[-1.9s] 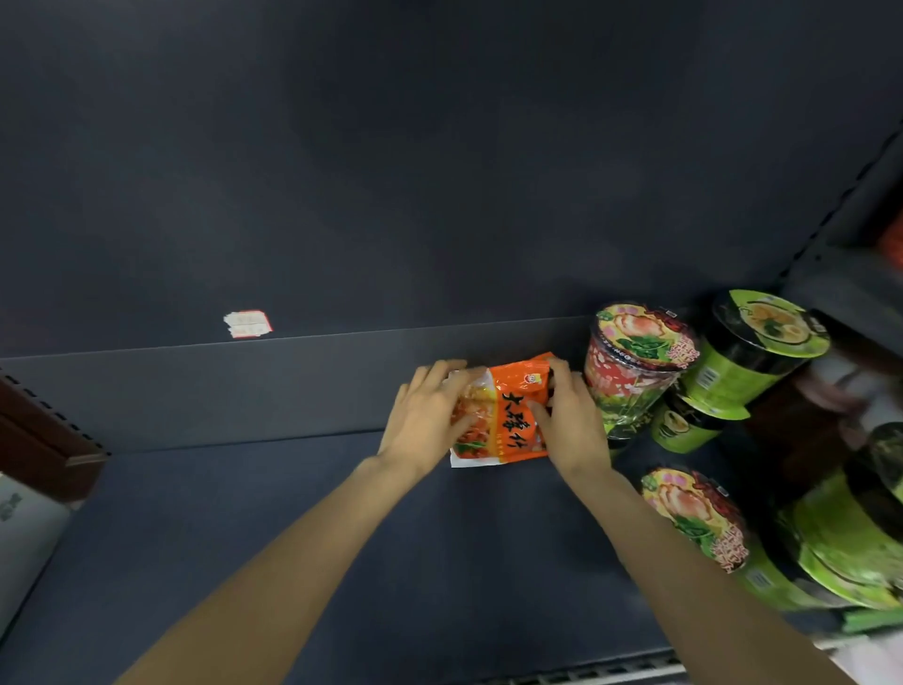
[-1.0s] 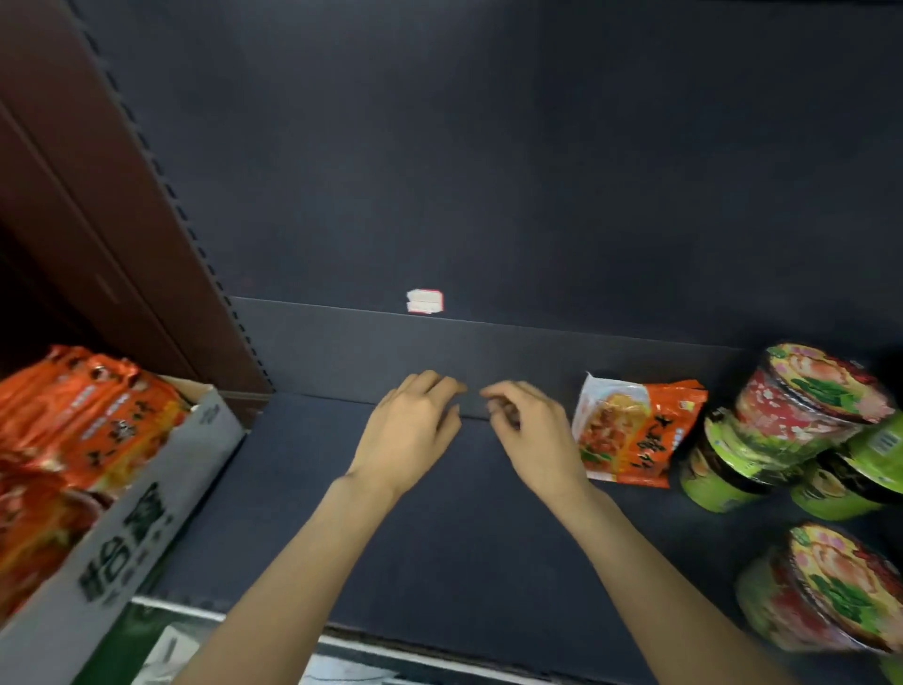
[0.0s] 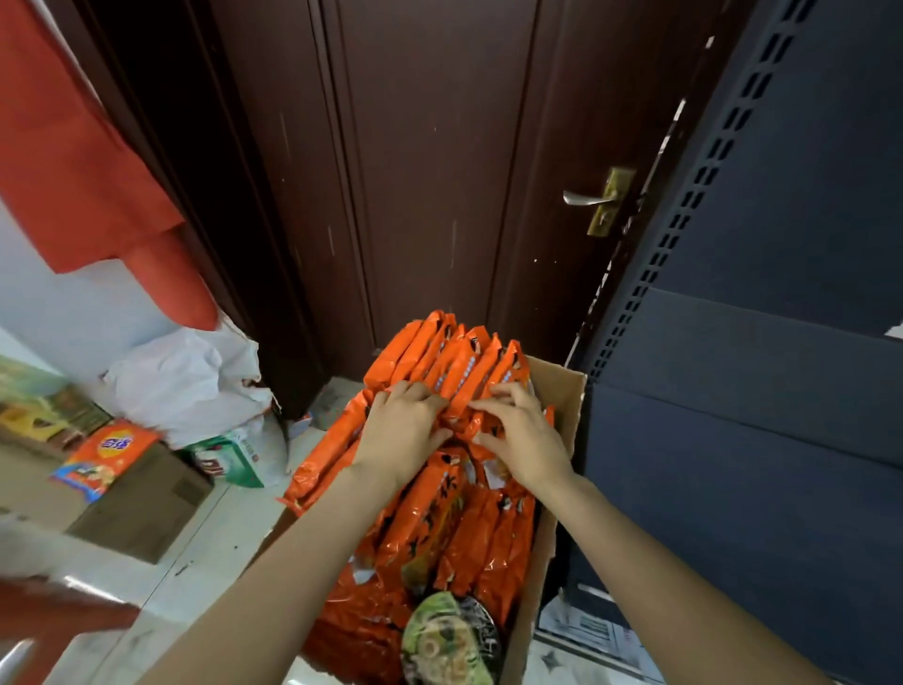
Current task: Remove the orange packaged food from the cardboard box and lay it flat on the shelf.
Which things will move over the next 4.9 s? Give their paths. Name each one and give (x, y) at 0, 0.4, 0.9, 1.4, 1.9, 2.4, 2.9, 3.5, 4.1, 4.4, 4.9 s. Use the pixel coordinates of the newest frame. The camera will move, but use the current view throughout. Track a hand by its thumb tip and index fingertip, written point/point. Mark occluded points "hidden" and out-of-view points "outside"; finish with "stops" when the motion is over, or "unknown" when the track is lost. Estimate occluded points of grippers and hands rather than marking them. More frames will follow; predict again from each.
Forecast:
orange noodle packet: (480, 370) (480, 384) (600, 389) outside outside outside outside outside outside stops
orange noodle packet: (505, 374) (510, 414) (648, 387) outside outside outside outside outside outside outside outside
left hand: (450, 422)/(448, 390) (459, 394)/(463, 391) (631, 322)/(646, 324) outside outside outside outside outside outside outside (628, 419)/(623, 400)
right hand: (475, 437)/(469, 403) (506, 406)/(505, 406) (711, 344)/(701, 334) outside outside outside outside outside outside outside (717, 432)/(701, 415)

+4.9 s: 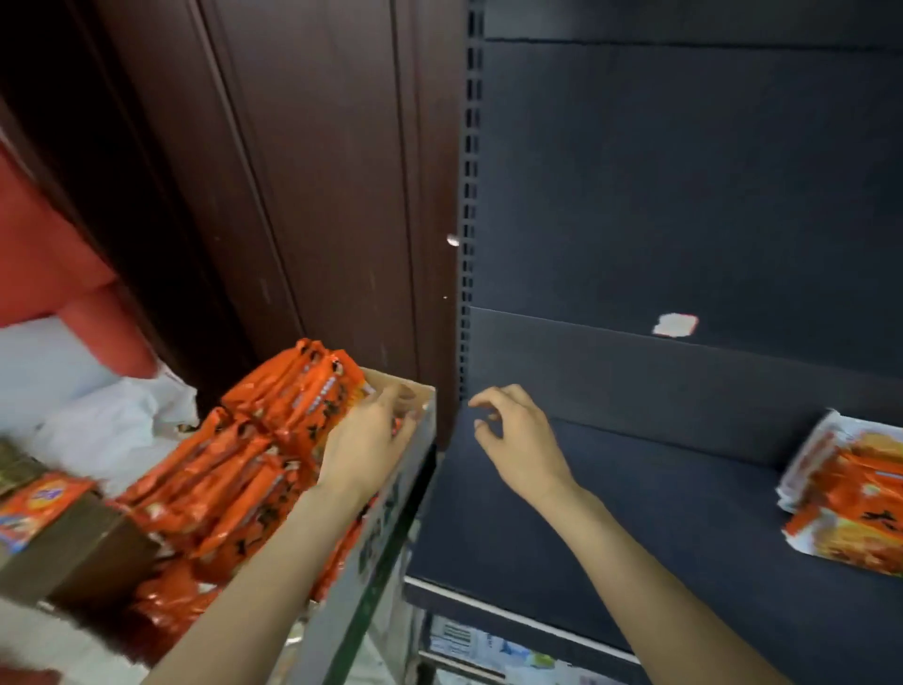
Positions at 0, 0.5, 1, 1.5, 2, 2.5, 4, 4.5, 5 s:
orange noodle packet: hidden (282, 381) (292, 385) (307, 388) (456, 400) (781, 549) (881, 508) (869, 503) (871, 508)
orange noodle packet: hidden (302, 386) (328, 402) (346, 401) (557, 416) outside outside outside outside
left hand: (409, 412)/(411, 397) (248, 409)/(254, 387) (268, 411)/(278, 393) (291, 376)/(296, 377) (480, 338)/(482, 348) (848, 465)/(874, 487) outside outside (813, 516)/(799, 486)
right hand: (477, 417)/(468, 404) (303, 407)/(299, 370) (322, 419)/(321, 410) (364, 366)/(366, 368) (607, 383)/(603, 388) outside outside outside (874, 525)/(848, 497)

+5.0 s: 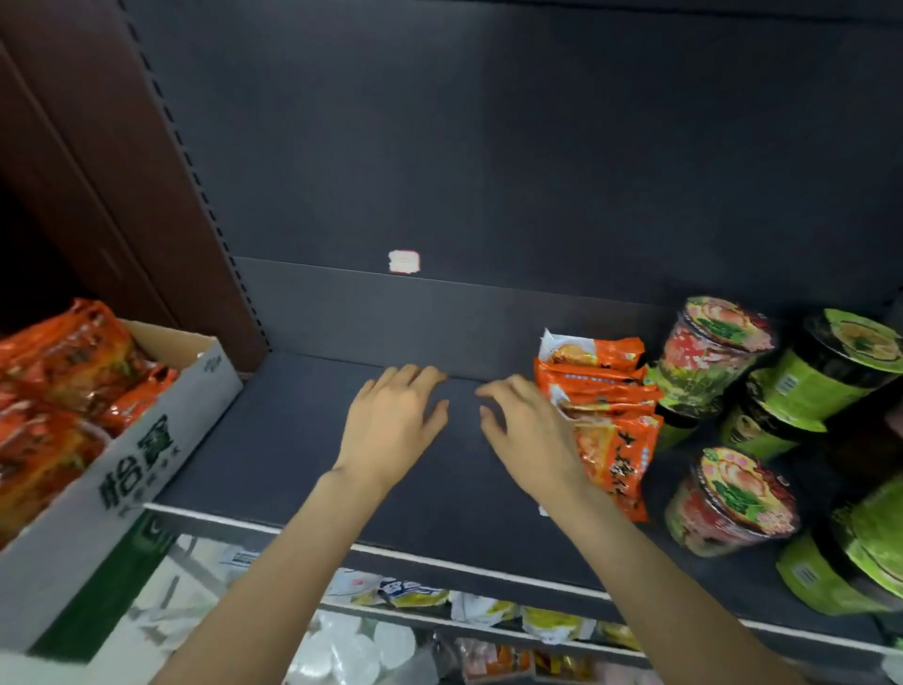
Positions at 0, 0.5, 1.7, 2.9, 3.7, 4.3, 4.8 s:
orange noodle packet: hidden hidden (50, 347) (364, 424) (552, 478) (562, 465) (562, 450)
orange noodle packet: hidden hidden outside (353, 446) (589, 505) (590, 518) (586, 516)
left hand: (439, 403)/(437, 381) (66, 384)/(76, 369) outside/(2, 349) (317, 355)/(325, 366) (546, 441)/(554, 445) (567, 468)/(568, 445) (556, 462)/(562, 431)
right hand: (483, 404)/(478, 387) (131, 374)/(131, 370) (55, 357)/(55, 351) (431, 407)/(443, 406) (622, 478)/(629, 474) (611, 481)/(616, 476) (605, 478)/(607, 459)

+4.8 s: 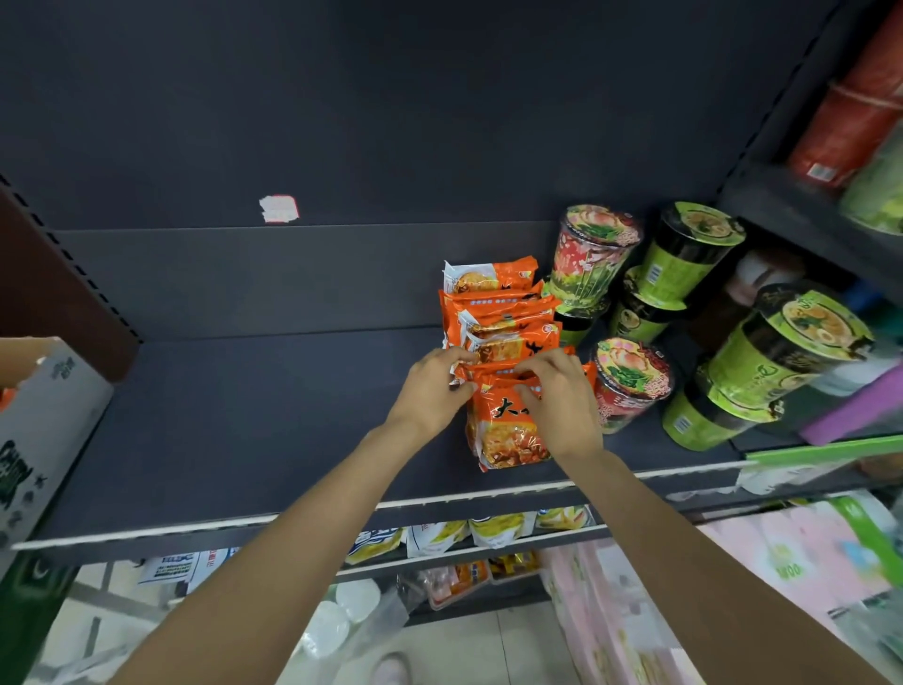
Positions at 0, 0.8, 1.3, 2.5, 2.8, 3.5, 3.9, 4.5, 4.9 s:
orange noodle packet: (480, 374) (521, 365) stops
orange noodle packet: (508, 421) (551, 388) stops
orange noodle packet: hidden hidden hidden outside outside (241, 470) (413, 460) (406, 448) (352, 402)
orange noodle packet: hidden hidden hidden outside outside (450, 432) (533, 429) (519, 425) (558, 408)
left hand: (474, 382)/(475, 352) outside outside outside outside (280, 369)/(295, 368) (459, 372)/(463, 368) (431, 366)/(438, 368) (363, 327)/(374, 332)
right hand: (520, 386)/(519, 369) (55, 424)/(39, 411) outside outside outside (450, 404)/(453, 413) (579, 406)/(578, 417) (535, 421)/(552, 370) (387, 374)/(388, 328)

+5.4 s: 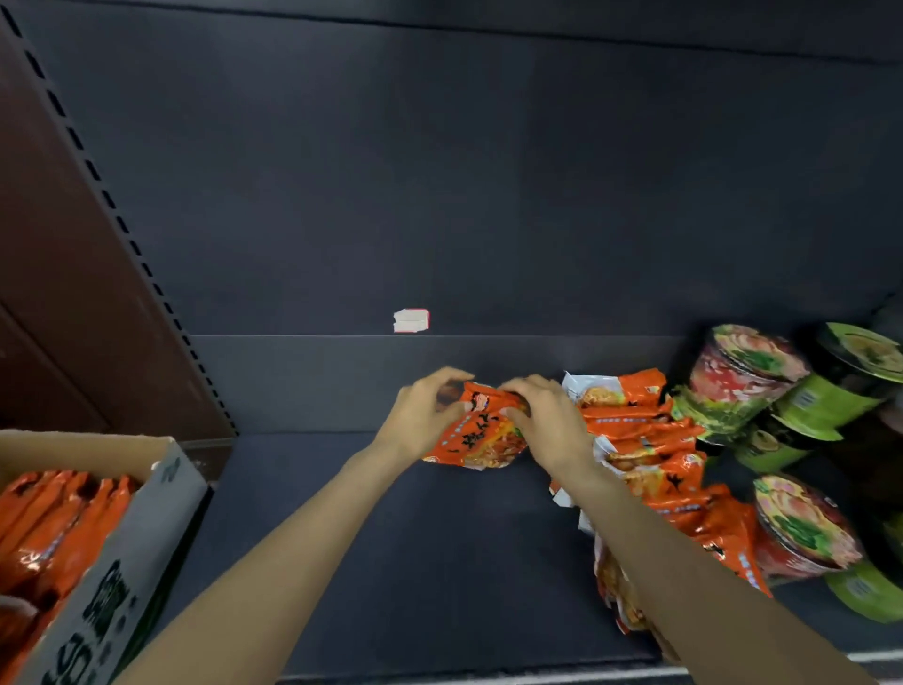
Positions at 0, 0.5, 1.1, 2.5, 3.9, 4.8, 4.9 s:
orange noodle packet: (480, 429) (495, 421) (489, 427) hidden (507, 392) stops
orange noodle packet: hidden hidden hidden outside (410, 457) (484, 420) (484, 423)
orange noodle packet: hidden hidden hidden (20, 661) (483, 479) (502, 482) (501, 482)
left hand: (469, 404)/(474, 379) (478, 391)/(482, 388) (468, 392)/(463, 372) outside (370, 429)/(397, 406) (477, 483)/(486, 419) (459, 459)/(483, 415)
right hand: (504, 407)/(497, 386) (515, 394)/(511, 372) (503, 401)/(498, 375) outside (507, 435)/(505, 430) (537, 438)/(525, 402) (524, 457)/(518, 406)

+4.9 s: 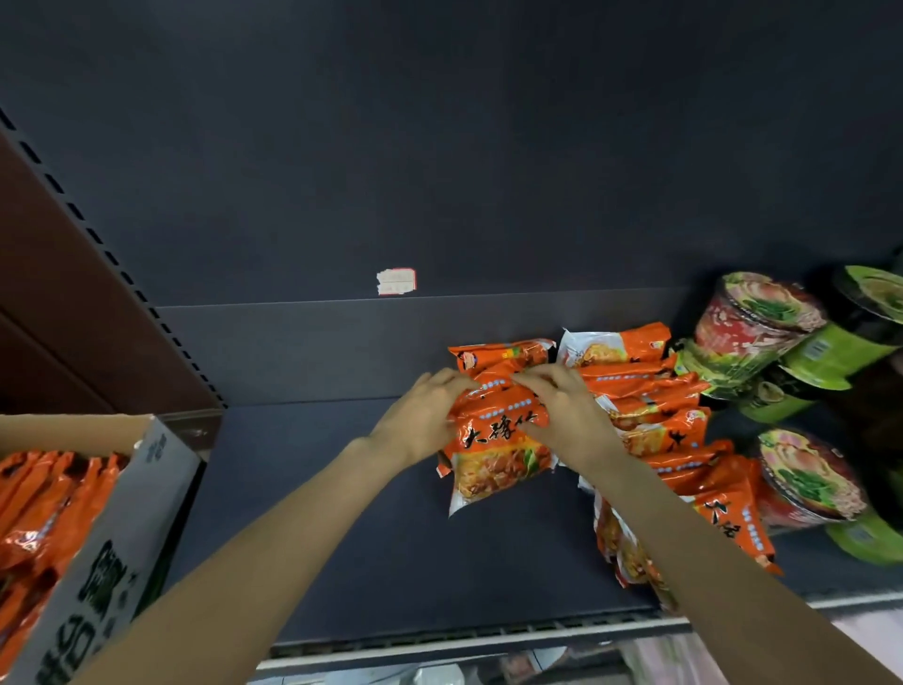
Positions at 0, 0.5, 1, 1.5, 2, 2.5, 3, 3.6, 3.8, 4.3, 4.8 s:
orange noodle packet: (480, 386) (484, 374) (497, 367) (479, 379) stops
orange noodle packet: (499, 443) (495, 419) stops
orange noodle packet: hidden hidden hidden hidden hidden outside outside outside (173, 526) (471, 429) (471, 433)
orange noodle packet: hidden hidden hidden outside outside outside outside (24, 536) (297, 525) (514, 461) (503, 486)
left hand: (453, 426)/(478, 379) (459, 398)/(484, 354) (474, 391)/(480, 352) (256, 471)/(261, 439) outside outside outside outside (156, 476)/(178, 468) (454, 433)/(460, 433) (479, 489)/(465, 415)
right hand: (521, 421)/(514, 369) (521, 405)/(526, 370) (518, 404)/(527, 370) (334, 448)/(325, 441) outside outside outside (23, 483)/(22, 484) (324, 478)/(335, 470) (542, 421)/(546, 411) (489, 483)/(500, 422)

